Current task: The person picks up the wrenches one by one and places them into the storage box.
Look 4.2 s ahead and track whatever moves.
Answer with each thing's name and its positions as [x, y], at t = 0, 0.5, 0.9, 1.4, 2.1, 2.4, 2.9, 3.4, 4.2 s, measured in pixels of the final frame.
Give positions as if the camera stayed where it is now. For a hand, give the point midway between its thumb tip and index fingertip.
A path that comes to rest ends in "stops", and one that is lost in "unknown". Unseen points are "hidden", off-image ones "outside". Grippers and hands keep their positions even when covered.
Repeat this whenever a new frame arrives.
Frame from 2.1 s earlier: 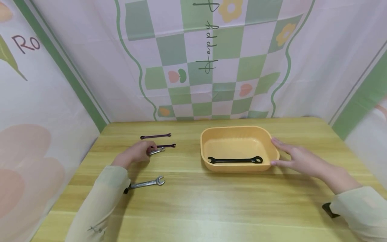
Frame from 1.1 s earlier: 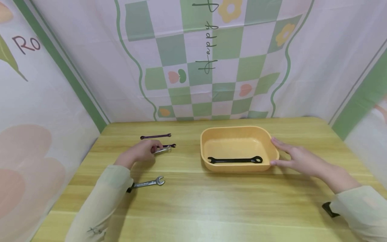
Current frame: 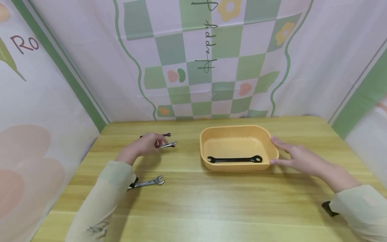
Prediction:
small silver wrench: [163, 147] [170, 146] [176, 144] [183, 141] [192, 142] [197, 141] [206, 141] [216, 143] [228, 146]
left hand: [171, 148] [178, 147] [185, 145] [191, 142] [200, 143] [204, 143] [213, 143] [222, 144] [234, 146]

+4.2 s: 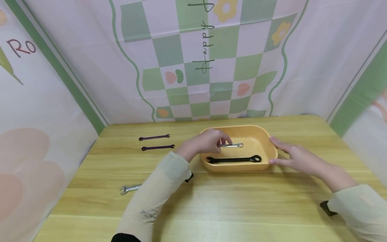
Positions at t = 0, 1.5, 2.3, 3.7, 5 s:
small silver wrench: [227, 146] [234, 150] [234, 154] stops
left hand: [233, 146] [243, 151] [243, 155] [242, 154] [243, 148]

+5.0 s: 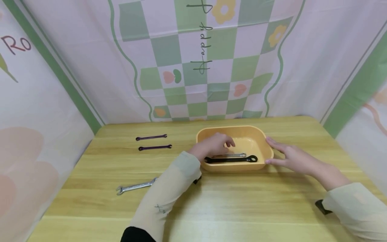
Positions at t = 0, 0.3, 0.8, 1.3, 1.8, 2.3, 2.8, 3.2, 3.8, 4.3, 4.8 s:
left hand: [240, 148] [238, 144] [236, 140] [231, 137] [222, 132] [207, 128] [190, 132] [181, 135] [173, 144] [167, 146] [167, 147]

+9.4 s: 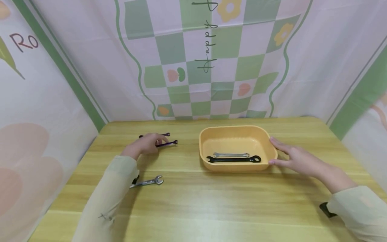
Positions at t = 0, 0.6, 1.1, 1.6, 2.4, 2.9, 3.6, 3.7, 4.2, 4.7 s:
small purple wrench: [161, 145] [167, 144] [171, 143] [172, 140] [183, 139] [193, 137] [207, 137] [208, 137] [213, 135] [219, 136]
left hand: [169, 147] [175, 145] [180, 144] [180, 143] [190, 140] [200, 138] [214, 138] [215, 138] [219, 136] [225, 137]

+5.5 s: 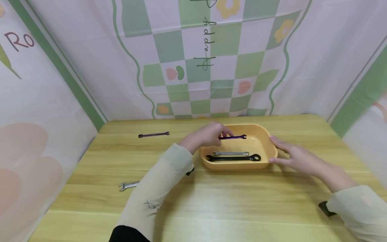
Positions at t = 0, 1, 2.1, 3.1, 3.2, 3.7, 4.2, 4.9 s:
small purple wrench: [228, 138] [231, 143] [230, 148] stops
left hand: [234, 139] [238, 145] [237, 148] stops

